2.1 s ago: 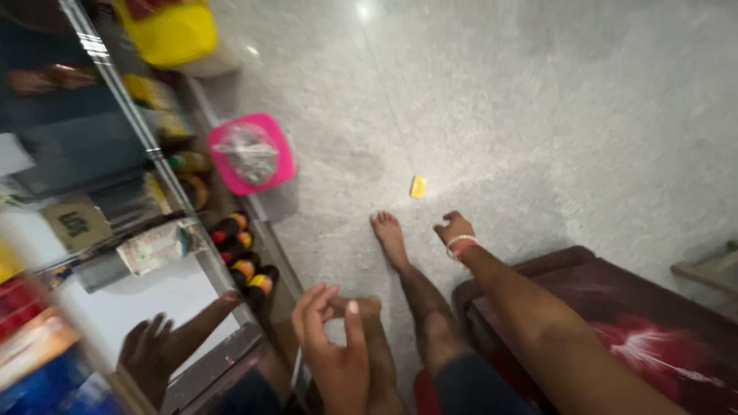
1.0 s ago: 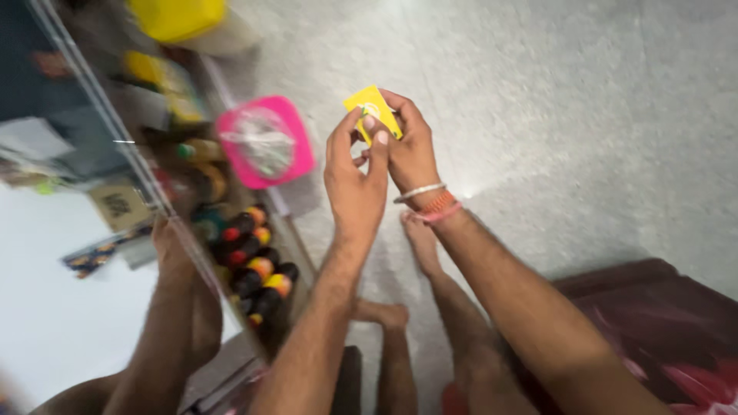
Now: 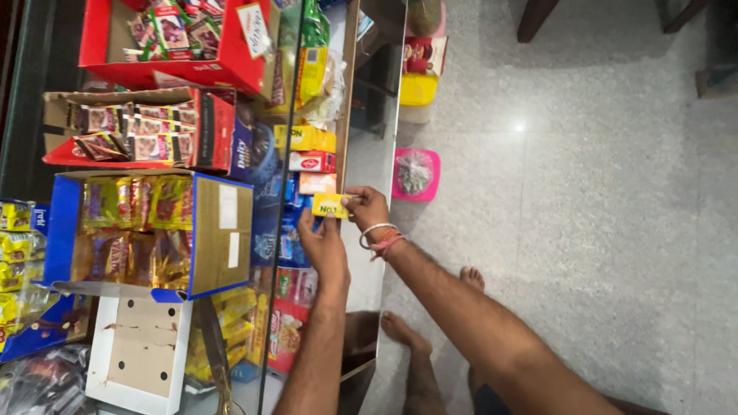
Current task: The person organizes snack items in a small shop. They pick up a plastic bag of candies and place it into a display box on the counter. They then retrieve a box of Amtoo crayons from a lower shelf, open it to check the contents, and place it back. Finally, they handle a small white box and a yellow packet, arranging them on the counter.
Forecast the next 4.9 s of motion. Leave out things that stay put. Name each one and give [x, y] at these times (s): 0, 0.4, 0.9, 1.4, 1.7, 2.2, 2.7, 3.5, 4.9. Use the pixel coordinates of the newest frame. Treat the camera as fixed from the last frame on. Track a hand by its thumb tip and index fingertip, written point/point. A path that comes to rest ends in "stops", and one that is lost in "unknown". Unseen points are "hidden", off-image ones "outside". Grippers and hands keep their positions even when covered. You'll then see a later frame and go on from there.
small yellow No.1 packet: [331, 205] [320, 194] [316, 191] [308, 151] [306, 144] [304, 148] [273, 133] stops
left hand: [330, 215]/[309, 207] [305, 203]/[290, 195] [309, 195]/[296, 187] [292, 157]/[288, 147] [294, 152]/[288, 147] [312, 170]/[295, 155] [349, 211]/[344, 192] [260, 262]/[235, 232] [270, 304]/[239, 265]
right hand: [344, 199]/[346, 192] [335, 186]/[340, 180] [324, 195]/[330, 199] [316, 155]/[331, 156] [314, 142]/[328, 150] [332, 159]/[327, 153] [355, 190]/[352, 180] [255, 282]/[233, 252] [266, 308]/[231, 254]

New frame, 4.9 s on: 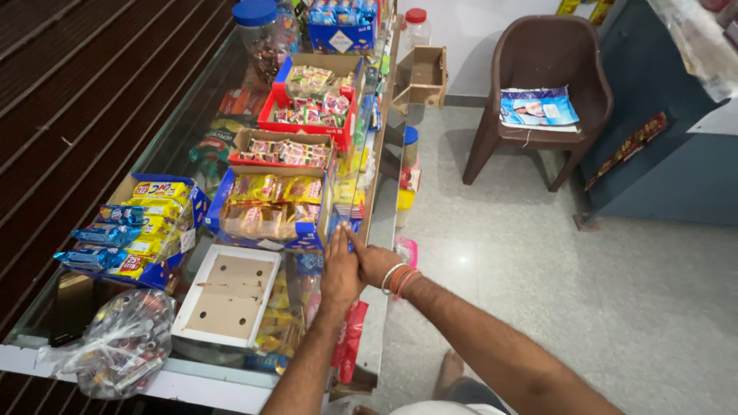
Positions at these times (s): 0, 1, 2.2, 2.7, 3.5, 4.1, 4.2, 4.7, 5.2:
bunch of blue sachets: [372, 113] [372, 113] [356, 101] [355, 106] [394, 77] [363, 6] [335, 10] [289, 76] [288, 90]
left hand: [364, 262]/[351, 231] [369, 225]/[363, 220] [366, 120]/[365, 130] [362, 117]/[364, 127] [419, 72]/[420, 77] [408, 6]/[406, 17] [382, 11]/[382, 23] [337, 78]/[319, 84] [376, 87]/[361, 76]
right hand: [359, 268]/[349, 223] [389, 218]/[382, 190] [367, 93]/[366, 77] [365, 87]/[369, 86] [408, 76]/[411, 67] outside outside [316, 50]/[308, 36] [377, 76]/[361, 58]

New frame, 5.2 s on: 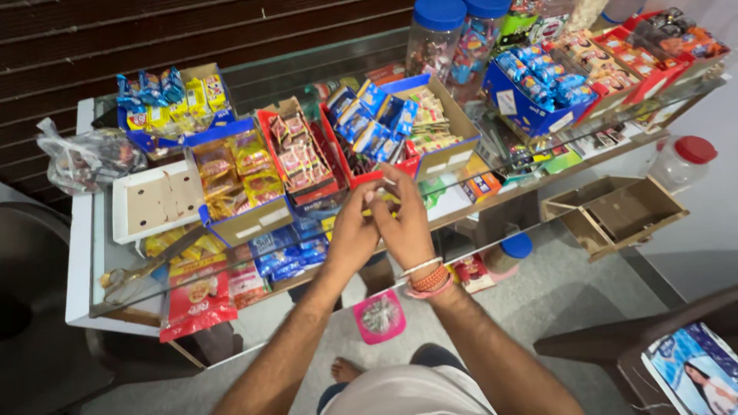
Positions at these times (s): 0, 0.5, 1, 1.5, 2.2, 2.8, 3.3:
left hand: [380, 206]/[377, 181] [318, 277]/[313, 248] [172, 296]/[161, 261] [69, 282]/[63, 256] [70, 242]/[78, 226] [61, 215]/[71, 202] [23, 153]/[27, 136]
right hand: [372, 198]/[384, 167] [298, 277]/[298, 242] [144, 285]/[156, 247] [99, 261]/[115, 233] [113, 251]/[132, 220] [112, 247]/[135, 222] [111, 244]/[136, 220]

